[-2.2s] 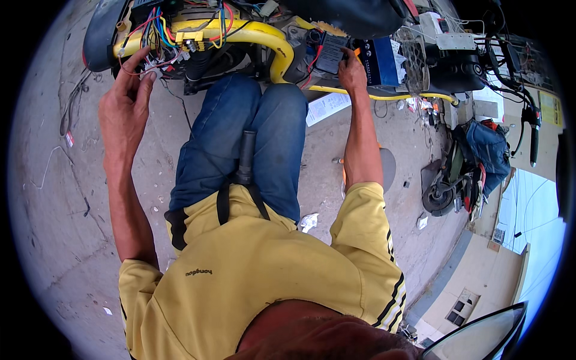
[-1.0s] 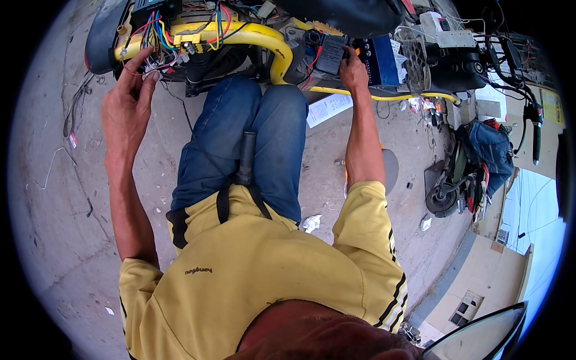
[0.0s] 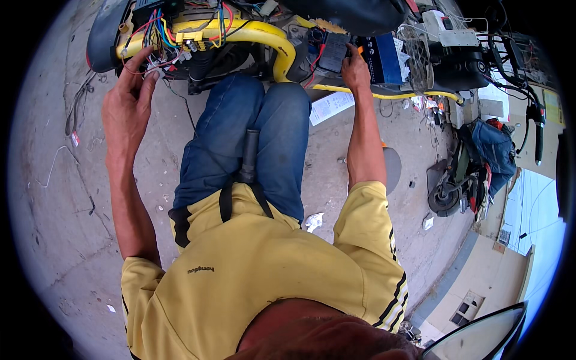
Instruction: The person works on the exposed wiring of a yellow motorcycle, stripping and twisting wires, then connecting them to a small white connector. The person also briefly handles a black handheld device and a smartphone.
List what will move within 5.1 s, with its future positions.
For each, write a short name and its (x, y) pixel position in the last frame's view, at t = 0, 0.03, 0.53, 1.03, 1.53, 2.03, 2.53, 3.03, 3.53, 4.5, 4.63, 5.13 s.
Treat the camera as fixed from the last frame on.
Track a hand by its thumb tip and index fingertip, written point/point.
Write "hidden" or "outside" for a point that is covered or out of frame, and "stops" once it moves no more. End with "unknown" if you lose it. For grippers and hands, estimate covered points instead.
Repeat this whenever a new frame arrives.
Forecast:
left hand: (152, 74)/(149, 48) (152, 74)/(149, 48) (153, 75)/(149, 48) (153, 74)/(150, 47) (154, 74)/(151, 46) (154, 73)/(152, 45) (155, 72)/(153, 47) (155, 65)/(158, 44) (160, 69)/(162, 54) (162, 66)/(163, 56) (161, 67)/(163, 57) (153, 68)/(156, 58)
right hand: (346, 57)/(348, 44) (346, 57)/(348, 45) (345, 61)/(345, 51) (343, 63)/(342, 53) (346, 60)/(348, 46) (347, 62)/(348, 48) (335, 70)/(338, 70) (238, 90)/(242, 85) (191, 77)/(188, 64) (177, 66)/(175, 55) (175, 66)/(175, 57) (170, 68)/(175, 63)

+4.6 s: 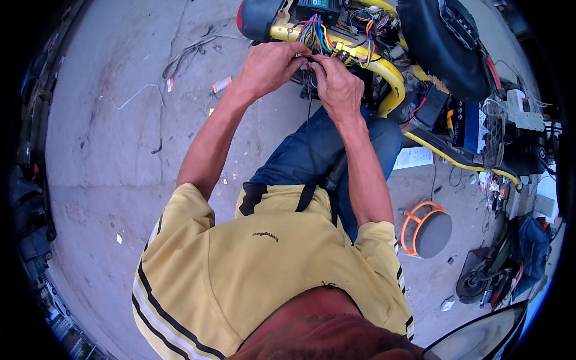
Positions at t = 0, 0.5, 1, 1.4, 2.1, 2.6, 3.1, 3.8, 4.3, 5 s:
black cylindrical throttle grip: (337, 171) (337, 171) (337, 171) (337, 171) (341, 165) (336, 165) (345, 164) (358, 191) (346, 181) (343, 174)
thin black cable: (309, 112) (309, 112) (309, 112) (309, 112) (309, 112) (306, 129) (308, 121) (313, 130) (320, 112) (323, 113)
left hand: (302, 61)/(305, 54) (295, 58)/(299, 52) (292, 62)/(296, 55) (279, 64)/(286, 53) (282, 80)/(282, 75) (301, 148)/(302, 143) (311, 171)/(311, 143) (310, 119)/(301, 103) (324, 118)/(323, 117) (324, 119)/(322, 119)
right hand: (315, 66)/(317, 59) (310, 65)/(316, 63) (309, 65)/(314, 64) (320, 90)/(322, 66) (323, 182)/(344, 164) (322, 176)/(355, 154) (351, 161)/(369, 149) (370, 181)/(378, 172) (352, 177)/(364, 164) (351, 169)/(363, 156)

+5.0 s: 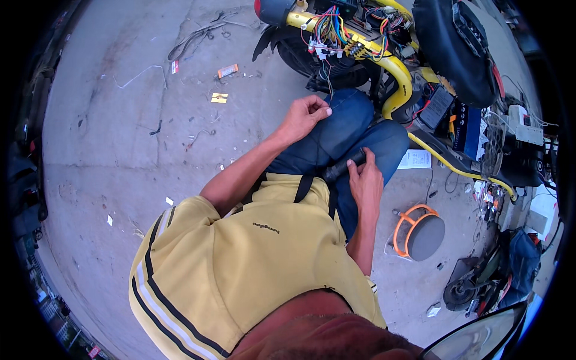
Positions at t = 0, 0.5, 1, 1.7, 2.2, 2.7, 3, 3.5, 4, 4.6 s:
black cylindrical throttle grip: (345, 166) (333, 162) stops
left hand: (330, 110)/(328, 110) (326, 112)/(324, 111) (323, 112)/(322, 111) (326, 70)/(326, 71) (326, 72)/(324, 73) (324, 72)/(323, 73) (325, 72)/(324, 72) (326, 66)/(325, 69) stops
right hand: (353, 163)/(365, 151) (350, 118)/(354, 115) (326, 76)/(319, 80) (328, 77)/(325, 80) (330, 78)/(328, 80) (333, 78)/(326, 81) (332, 77)/(325, 81) (330, 77)/(326, 79) (334, 76)/(330, 77) (334, 75)/(330, 77)

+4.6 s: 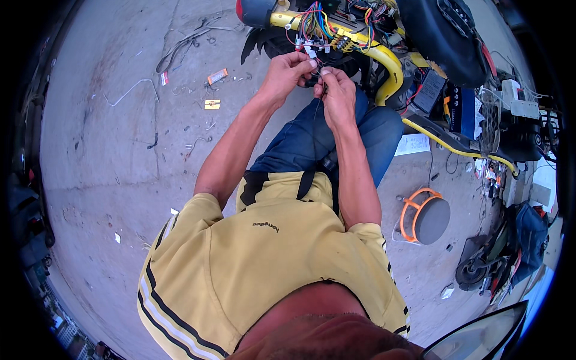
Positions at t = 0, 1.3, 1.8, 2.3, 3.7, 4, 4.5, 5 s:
left hand: (315, 63)/(314, 65) (320, 58)/(322, 62) (318, 61)/(323, 63) (316, 59)/(321, 58) (311, 67)/(312, 61) (309, 68)/(309, 63) (308, 72)/(310, 66) (307, 72)/(305, 64)
right hand: (324, 70)/(320, 72) (337, 74)/(336, 75) (323, 69)/(321, 70) (323, 73)/(327, 72) (327, 78)/(331, 74) (323, 78)/(325, 74) (315, 76)/(317, 73) (317, 73)/(318, 70)

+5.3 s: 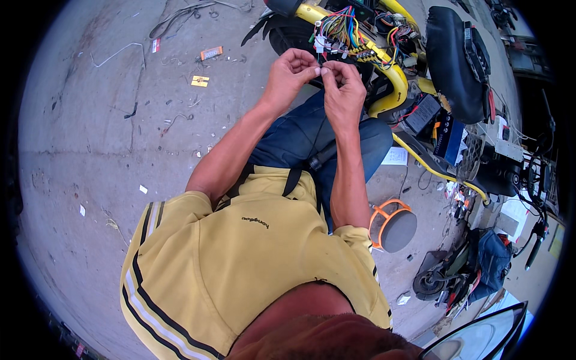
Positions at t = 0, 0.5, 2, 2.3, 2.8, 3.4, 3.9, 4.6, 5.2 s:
thin black cable: (325, 97) (321, 97) (318, 104) (318, 103) (314, 98) stops
left hand: (319, 69)/(312, 60) (313, 66)/(314, 57) (303, 61)/(301, 56) (305, 65)/(305, 54) (307, 55)/(304, 67) (308, 52)/(302, 70) (306, 58)/(302, 55) (302, 68)/(302, 60) (303, 61)/(300, 58)
right hand: (325, 69)/(326, 65) (322, 65)/(323, 60) (314, 67)/(314, 61) (316, 66)/(314, 60) (312, 69)/(314, 63) (311, 72)/(313, 67) (312, 72)/(314, 67) (315, 74)/(313, 70) (318, 73)/(316, 71)

